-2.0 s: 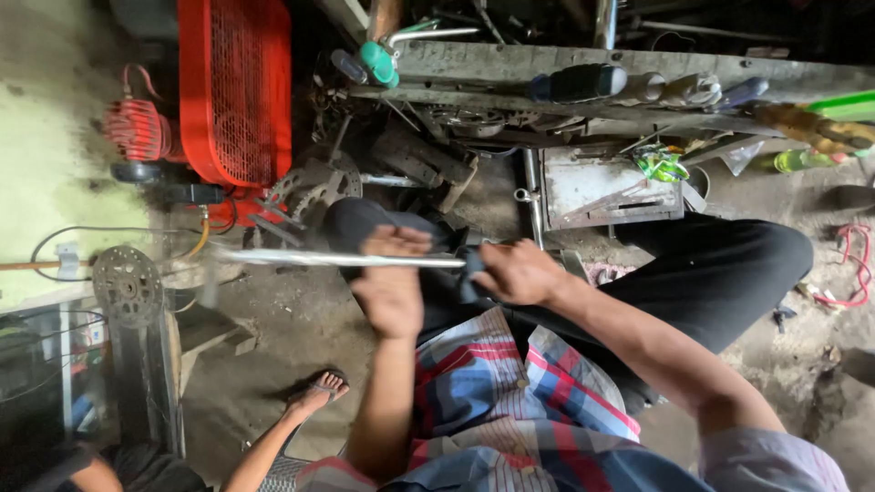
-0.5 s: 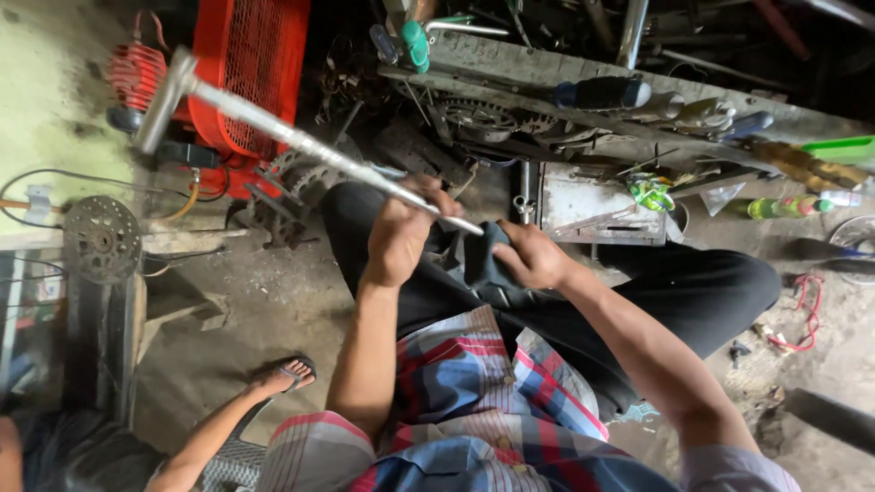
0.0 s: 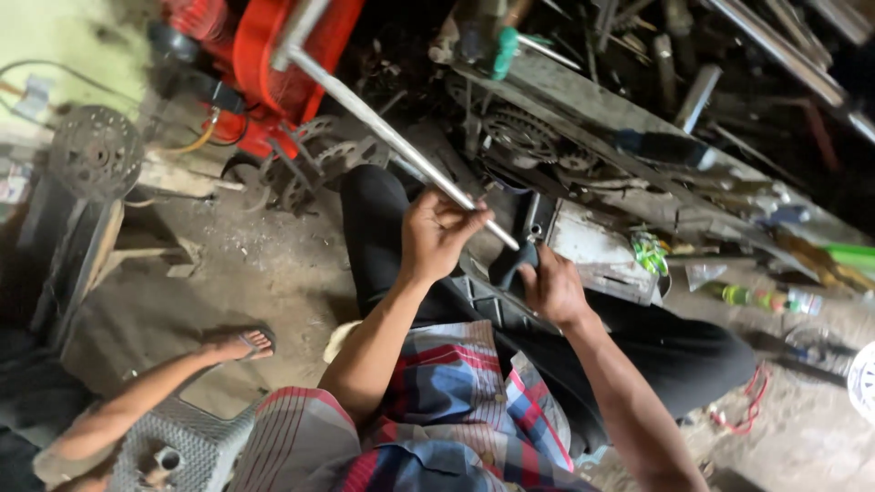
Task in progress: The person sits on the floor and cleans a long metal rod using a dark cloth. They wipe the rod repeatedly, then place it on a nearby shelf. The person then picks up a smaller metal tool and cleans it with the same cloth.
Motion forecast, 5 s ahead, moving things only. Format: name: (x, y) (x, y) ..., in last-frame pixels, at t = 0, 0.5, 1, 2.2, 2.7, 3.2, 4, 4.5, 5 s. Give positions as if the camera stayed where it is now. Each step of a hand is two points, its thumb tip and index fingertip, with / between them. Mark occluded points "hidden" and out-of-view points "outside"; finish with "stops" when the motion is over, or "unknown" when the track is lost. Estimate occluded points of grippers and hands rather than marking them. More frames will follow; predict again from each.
long metal T-handle socket wrench: (390, 138) (417, 146) (436, 131) (460, 165) (420, 160) (405, 152) (429, 175) (472, 151) (460, 161)
dark cloth: (514, 267) (522, 275) (526, 273) (524, 271) (553, 290) (575, 311) (551, 339) (549, 285) (562, 332)
left hand: (481, 216)/(471, 199) (487, 213)/(480, 196) (490, 200)/(486, 180) (491, 210)/(486, 199) (458, 194)/(458, 179) (455, 193)/(457, 178) (423, 169)/(436, 160) (499, 219)/(505, 200) (484, 220)/(491, 198)
right hand: (523, 266)/(534, 259) (535, 269)/(538, 269) (541, 265)/(545, 266) (536, 269)/(543, 271) (564, 279)/(561, 280) (595, 290)/(591, 302) (575, 344)/(581, 334) (570, 298)/(558, 294) (587, 302)/(575, 300)

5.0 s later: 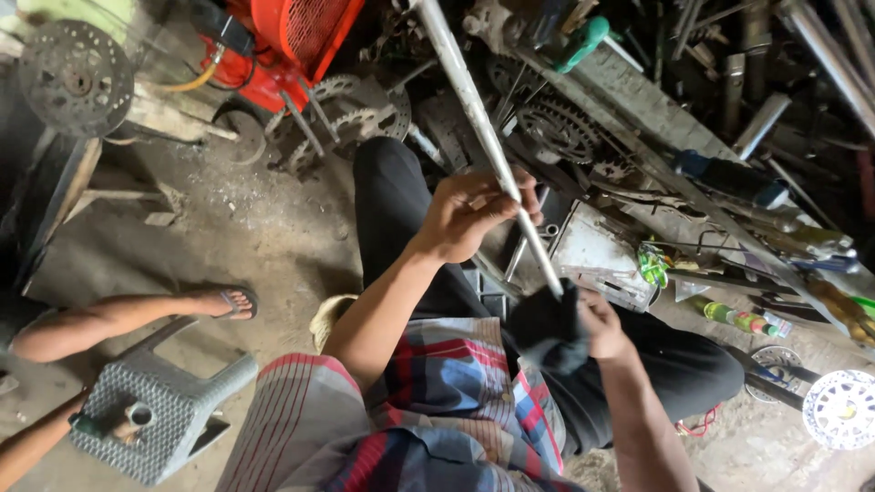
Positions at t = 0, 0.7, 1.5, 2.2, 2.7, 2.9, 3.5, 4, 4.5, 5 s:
long metal T-handle socket wrench: (488, 137) (496, 144) (488, 201) (604, 211) (541, 252) (554, 249) (552, 265) (593, 240) (550, 241) (547, 236)
dark cloth: (550, 328) (528, 285) (518, 277) (554, 223) (657, 230) (753, 273) (588, 327) (669, 247) (578, 307) (575, 286)
left hand: (518, 209)/(532, 188) (541, 219)/(552, 204) (464, 126)/(507, 90) (481, 215)/(483, 211) (523, 258)/(517, 264) (528, 244)/(508, 256) (516, 240)/(497, 248) (549, 260)/(537, 248) (524, 215)/(510, 221) (547, 226)/(527, 224)
right hand: (580, 303)/(568, 299) (560, 271)/(542, 267) (519, 270)/(538, 270) (594, 236)/(575, 236) (712, 268)/(695, 210) (821, 314)/(810, 242) (616, 291)/(588, 290) (671, 246)/(685, 264) (597, 276)/(585, 283) (625, 262)/(600, 258)

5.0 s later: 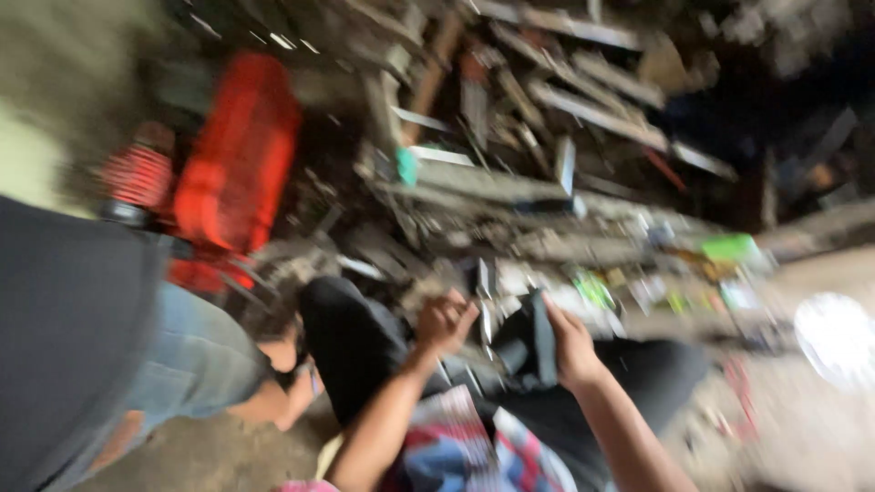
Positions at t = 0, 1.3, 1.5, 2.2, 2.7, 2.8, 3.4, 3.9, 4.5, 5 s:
long metal T-handle socket wrench: (484, 312) (498, 310) (504, 320) (503, 315) (490, 307) (492, 308) (491, 312) (498, 292) (491, 298) (519, 325)
dark cloth: (526, 342) (536, 297) (541, 306) (544, 305) (524, 314) (524, 313) (542, 304) (542, 290) (608, 308) (579, 330)
left hand: (477, 305)/(465, 310) (476, 322)/(470, 334) (477, 327)/(470, 342) (477, 323)/(459, 336) (466, 316)/(455, 331) (466, 320)/(453, 330) (467, 318)/(461, 329) (474, 311)/(467, 324) (476, 309)/(465, 318) (502, 330)/(482, 337)
right hand: (550, 301)/(532, 308) (570, 296)/(551, 292) (573, 304)/(552, 301) (581, 300)/(562, 301) (554, 307)/(533, 312) (551, 306)/(529, 314) (545, 329)/(538, 294) (565, 285)/(539, 280) (628, 319)/(605, 315) (586, 342)/(575, 325)

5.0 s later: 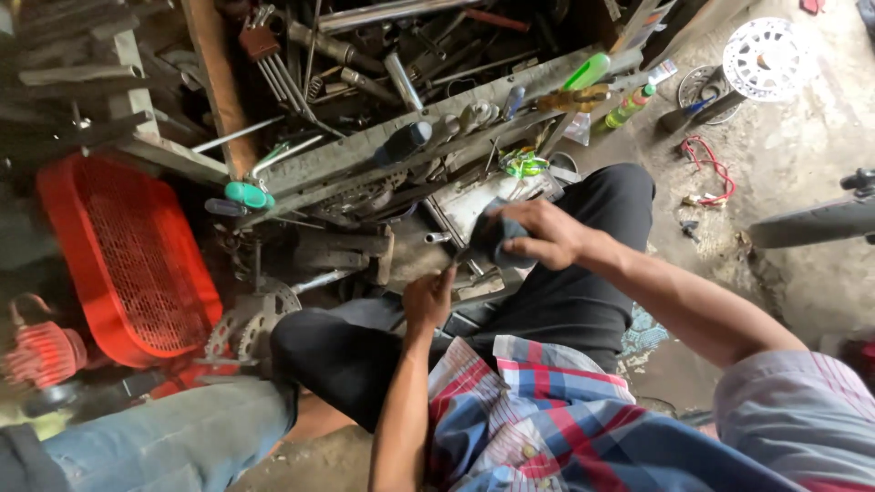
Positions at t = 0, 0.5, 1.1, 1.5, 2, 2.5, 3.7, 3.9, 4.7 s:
long metal T-handle socket wrench: (458, 260) (468, 256) (444, 267) (451, 265) (428, 237) (445, 240) (437, 235) (441, 240) (446, 243)
dark cloth: (498, 238) (500, 253) (465, 244) (485, 209) (474, 244) (503, 240) (485, 225) (486, 227) (488, 200)
left hand: (454, 268)/(446, 282) (456, 270)/(447, 289) (438, 270)/(431, 292) (439, 281)/(435, 297) (420, 259)/(421, 276) (430, 260)/(425, 271) (425, 266)/(423, 278) (428, 266)/(426, 276) (430, 269)/(432, 277)
right hand: (508, 246)/(494, 234) (512, 248)/(519, 245) (474, 259)/(459, 238) (509, 181)/(494, 201) (509, 214)/(475, 218) (523, 209)/(489, 215) (489, 231)/(484, 210) (494, 215)/(487, 215) (493, 209)/(481, 200)

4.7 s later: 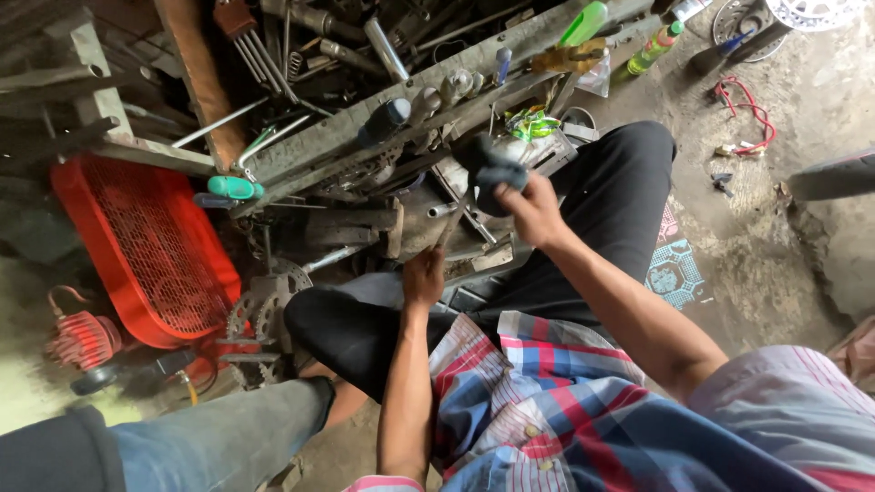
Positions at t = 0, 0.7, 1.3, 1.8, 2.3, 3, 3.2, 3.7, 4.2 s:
long metal T-handle socket wrench: (453, 223) (441, 236) hidden hidden hidden (434, 231) (442, 228) (432, 234) (428, 226)
dark cloth: (494, 178) (485, 185) (414, 246) (432, 237) (445, 218) (466, 211) (473, 211) (443, 206) (441, 219)
left hand: (439, 249)/(441, 257) (430, 260)/(431, 279) (436, 266)/(429, 281) (441, 267)/(431, 283) (446, 265)/(439, 280) (428, 253)/(430, 272) (427, 249)/(427, 262) (432, 245)/(429, 256) (424, 253)/(430, 263)
right hand: (500, 187)/(487, 178) (501, 182)/(482, 176) (423, 259)/(436, 235) (432, 250)/(445, 250) (427, 206)/(439, 224) (481, 188)/(472, 208) (480, 187)/(469, 202) (455, 201)/(444, 206) (453, 222)/(442, 201)

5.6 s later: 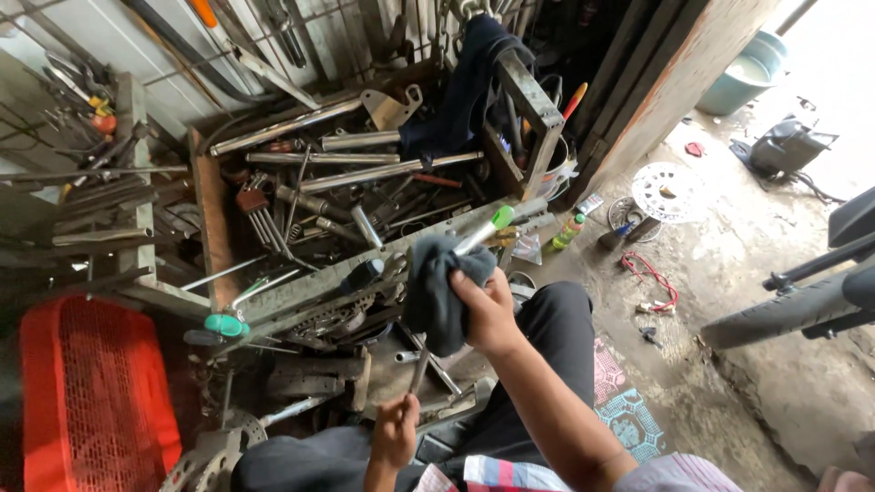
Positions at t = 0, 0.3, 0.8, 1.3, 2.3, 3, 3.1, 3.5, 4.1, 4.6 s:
long metal T-handle socket wrench: (431, 335) (451, 349) (429, 311) (450, 358) (431, 322) (446, 314) (447, 320) (456, 300) (472, 288) (460, 277)
dark cloth: (444, 290) (463, 317) (427, 314) (453, 326) (424, 291) (451, 284) (463, 281) (455, 287) (469, 287) (447, 311)
left hand: (413, 396)/(414, 417) (427, 413)/(433, 435) (422, 391)/(433, 421) (433, 428)/(438, 451) (428, 397)/(444, 420) (427, 392)/(439, 394) (431, 394)/(435, 388) (441, 369)/(431, 362) (440, 381)/(433, 370) (438, 379)/(431, 369)
right hand: (459, 273)/(447, 258) (485, 293)/(449, 272) (437, 290)/(425, 289) (473, 323)/(434, 327) (436, 270)/(423, 273) (476, 254)/(461, 252) (484, 246)/(468, 240) (471, 268)/(466, 255) (491, 258)/(477, 247) (469, 297)/(464, 282)

